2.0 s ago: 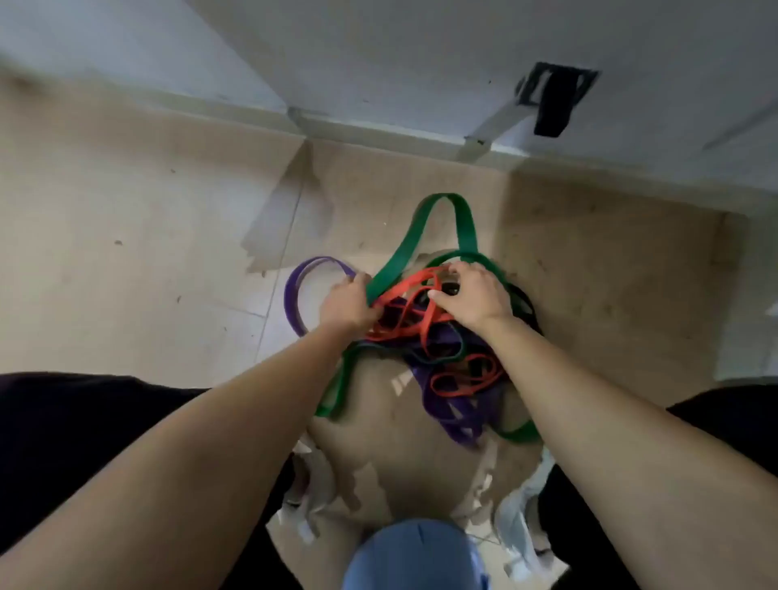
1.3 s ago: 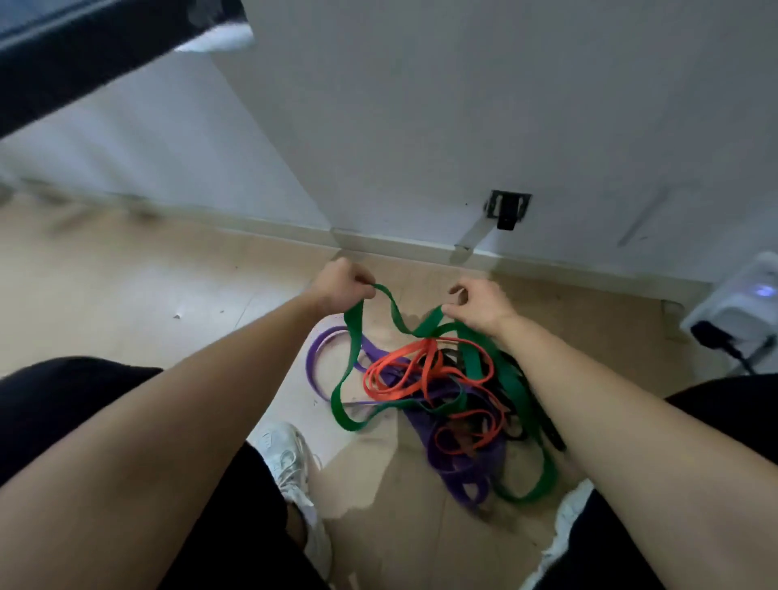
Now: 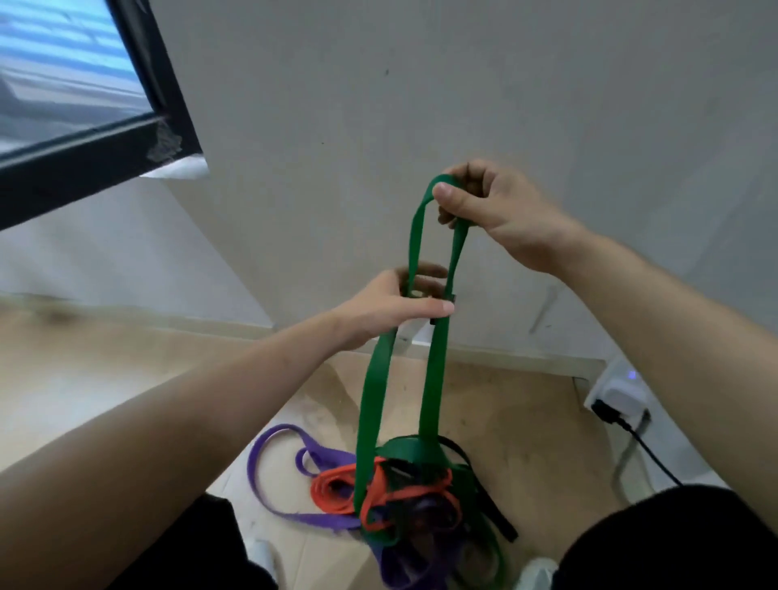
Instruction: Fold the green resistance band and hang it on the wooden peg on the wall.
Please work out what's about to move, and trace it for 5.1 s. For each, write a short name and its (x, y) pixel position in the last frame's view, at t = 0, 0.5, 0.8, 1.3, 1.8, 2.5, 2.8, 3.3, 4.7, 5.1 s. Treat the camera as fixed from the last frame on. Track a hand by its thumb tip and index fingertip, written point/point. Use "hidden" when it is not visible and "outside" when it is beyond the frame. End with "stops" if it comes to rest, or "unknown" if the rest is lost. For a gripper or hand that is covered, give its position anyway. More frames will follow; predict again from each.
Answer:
green resistance band: (435, 335) (519, 310) (483, 337) (368, 315) (359, 280) (400, 284) (407, 260) (386, 296) (406, 268) (413, 278)
left hand: (449, 309)/(444, 280) (526, 361)/(513, 318) (490, 360)/(485, 355) (374, 247)/(378, 245) (390, 242)/(392, 230) (395, 340)/(383, 335) (370, 292)/(375, 279) (404, 234)/(414, 222) (416, 284)/(419, 273) (419, 337)/(406, 324)
right hand: (432, 194)/(434, 194) (621, 1)/(605, 31) (687, 63)/(669, 87) (519, 295)/(519, 285) (383, 250)/(385, 206) (473, 203)/(475, 199) (514, 251)/(512, 253) (427, 295)/(427, 278) (411, 291)/(411, 280) (452, 235)/(448, 222)

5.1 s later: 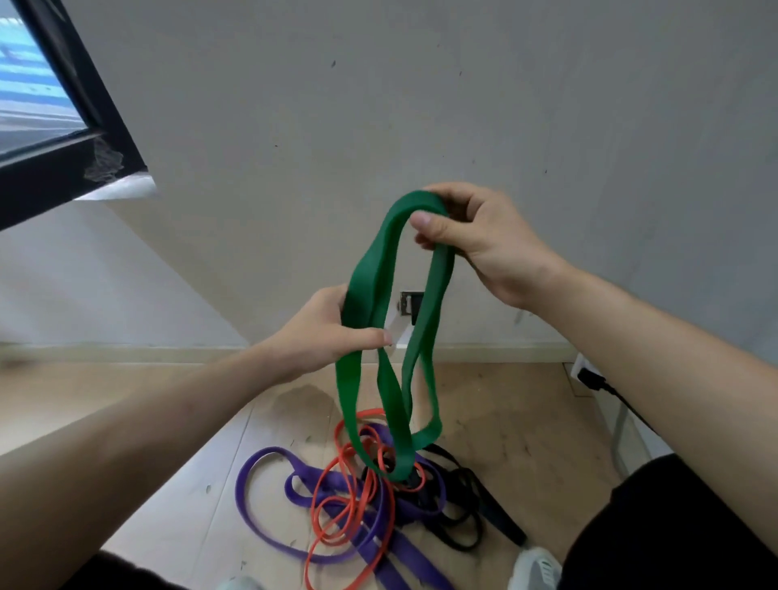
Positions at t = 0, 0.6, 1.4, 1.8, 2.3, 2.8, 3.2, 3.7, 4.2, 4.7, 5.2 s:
green resistance band: (379, 274) (378, 235) (396, 237) (381, 271) (414, 260) (436, 254) (422, 263) (415, 259) (408, 342) (398, 315) (367, 228)
left hand: (394, 338)/(379, 326) (370, 283)/(362, 240) (375, 307)/(362, 295) (387, 295)/(384, 278) (360, 343)/(361, 324) (338, 288)/(347, 297) (300, 243)/(323, 253) (312, 326)/(317, 308) (401, 324)/(389, 263) (385, 298)/(378, 282) (312, 257)/(301, 251)
right hand: (414, 222)/(409, 209) (435, 299)/(428, 286) (444, 214)/(440, 213) (394, 305)/(386, 268) (417, 229)/(419, 218) (451, 239)/(455, 234) (441, 259)/(445, 257) (444, 252)/(445, 252) (406, 298)/(396, 279) (404, 363)/(416, 345) (424, 292)/(420, 272)

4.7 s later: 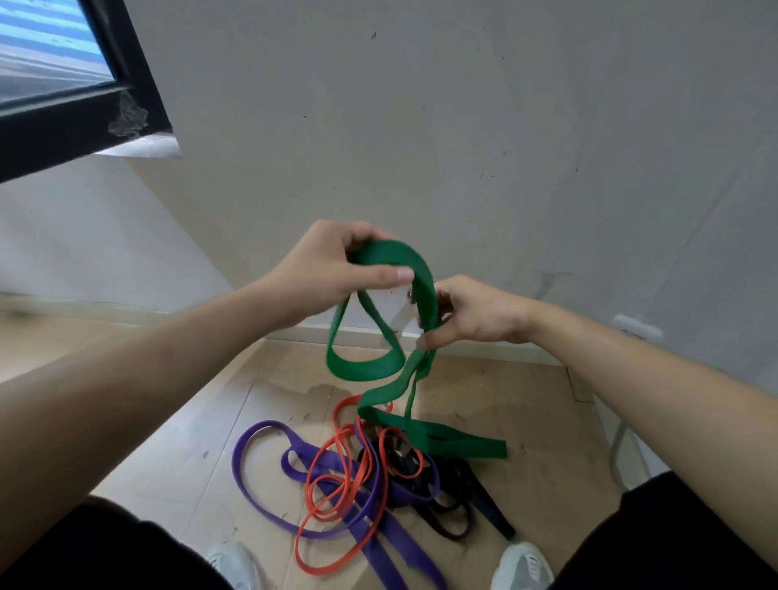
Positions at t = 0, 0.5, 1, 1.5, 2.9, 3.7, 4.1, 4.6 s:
green resistance band: (419, 298) (397, 207) (431, 260) (398, 237) (396, 279) (380, 289) (397, 297) (407, 282)
left hand: (411, 278)/(404, 263) (341, 230)/(328, 224) (436, 291)/(424, 262) (391, 242)/(388, 236) (419, 315)/(403, 303) (403, 297)/(398, 281) (398, 328)/(389, 306) (427, 320)/(420, 300)
right hand: (419, 347)/(433, 331) (446, 278)/(443, 258) (426, 274)/(428, 238) (420, 317)/(421, 305) (464, 195)/(459, 168) (402, 329)/(392, 276) (418, 302)/(410, 282) (433, 219)/(428, 199)

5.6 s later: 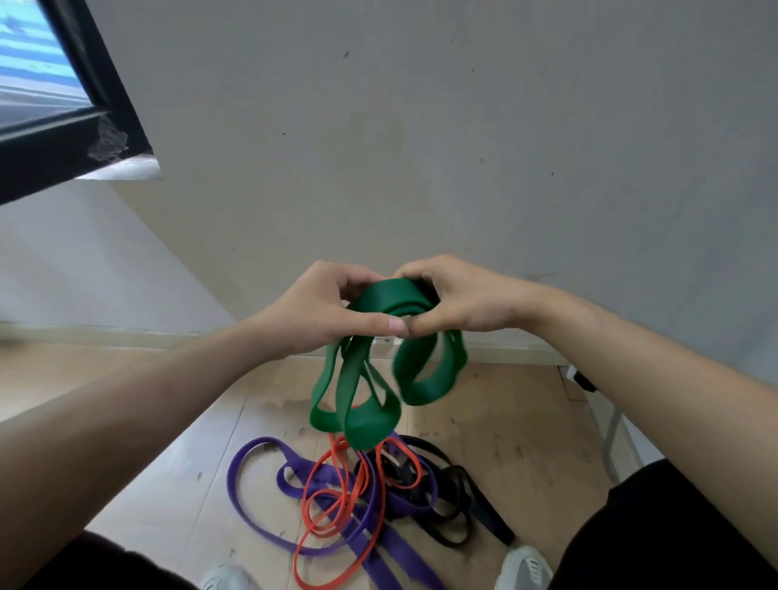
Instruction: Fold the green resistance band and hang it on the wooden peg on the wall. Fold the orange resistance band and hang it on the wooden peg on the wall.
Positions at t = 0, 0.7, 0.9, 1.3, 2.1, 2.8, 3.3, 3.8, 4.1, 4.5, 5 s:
green resistance band: (387, 310) (366, 257) (361, 182) outside outside outside outside stops
orange resistance band: (343, 501) (343, 501) (343, 501) (343, 501) (343, 501) (343, 501) (343, 501) (343, 501) (343, 501) (345, 458) (351, 478)
left hand: (406, 327)/(401, 302) (401, 301)/(400, 273) (391, 265)/(382, 238) (329, 25)/(315, 23) outside outside (360, 181)/(367, 172) (368, 438)/(376, 431) (363, 509)/(357, 478) (340, 515)/(334, 494) (326, 449)/(331, 441)
right hand: (397, 332)/(398, 309) (386, 234)/(387, 223) (415, 163)/(418, 146) (428, 38)/outside outside outside (417, 174)/(413, 168) (416, 418)/(412, 411) (423, 491)/(410, 463) (420, 470)/(416, 465) (475, 425)/(477, 425)

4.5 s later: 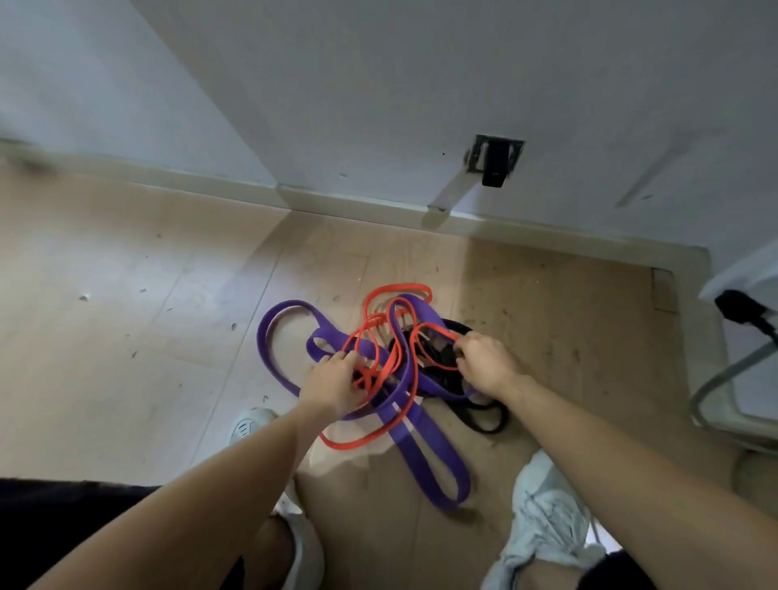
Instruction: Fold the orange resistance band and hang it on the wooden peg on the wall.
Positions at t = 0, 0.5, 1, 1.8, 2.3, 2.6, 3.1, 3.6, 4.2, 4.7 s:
orange resistance band: (383, 359) hidden (466, 290) (511, 172) (568, 164) (567, 195) (518, 228) (546, 204) (641, 163) (555, 170)
left hand: (370, 387)/(365, 366) (360, 324)/(366, 316) (417, 93)/(433, 75) outside outside outside (511, 117)/(517, 89) outside (442, 88)/(451, 78) outside/(513, 4)
right hand: (461, 359)/(457, 352) (541, 324)/(543, 325) (692, 207)/(685, 192) (471, 112)/(470, 110) (580, 13)/(565, 34) (576, 53)/(560, 33) (522, 85)/(517, 61) (505, 157)/(502, 147) outside (508, 145)/(506, 118)

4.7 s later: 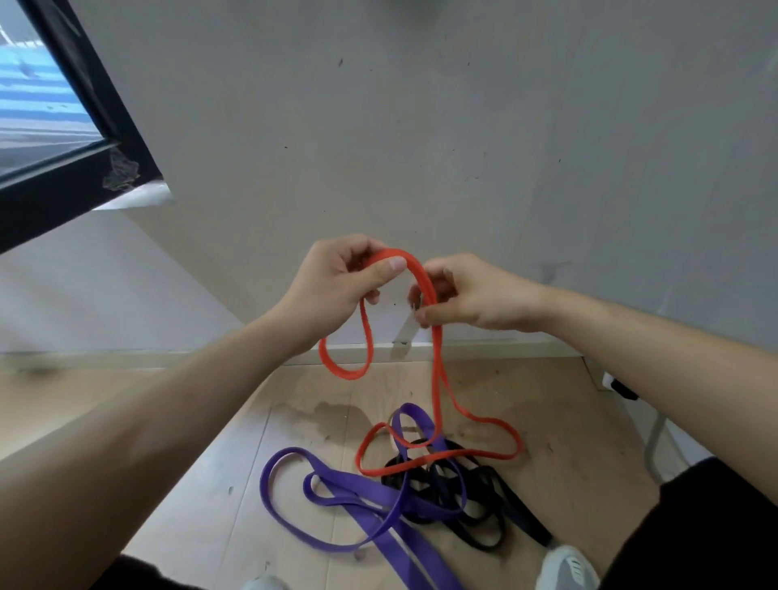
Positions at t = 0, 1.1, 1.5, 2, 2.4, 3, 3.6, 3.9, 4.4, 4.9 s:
orange resistance band: (435, 335) (411, 263) (414, 275) (395, 233) (432, 193) (405, 240) (389, 217) (393, 220) (387, 237) (405, 257)
left hand: (398, 261)/(398, 265) (408, 272)/(406, 274) (383, 245)/(387, 250) (331, 246)/(329, 256) (401, 277)/(394, 276) (395, 232)/(396, 247) (322, 220)/(330, 234) (330, 236)/(337, 253) (321, 231)/(328, 246) (403, 264)/(402, 266)
right hand: (417, 317)/(413, 304) (421, 272)/(415, 267) (423, 333)/(423, 327) (452, 270)/(445, 265) (445, 200)/(439, 177) (421, 299)/(421, 298) (454, 238)/(436, 239) (458, 223)/(442, 220) (458, 260)/(449, 244) (418, 267)/(415, 246)

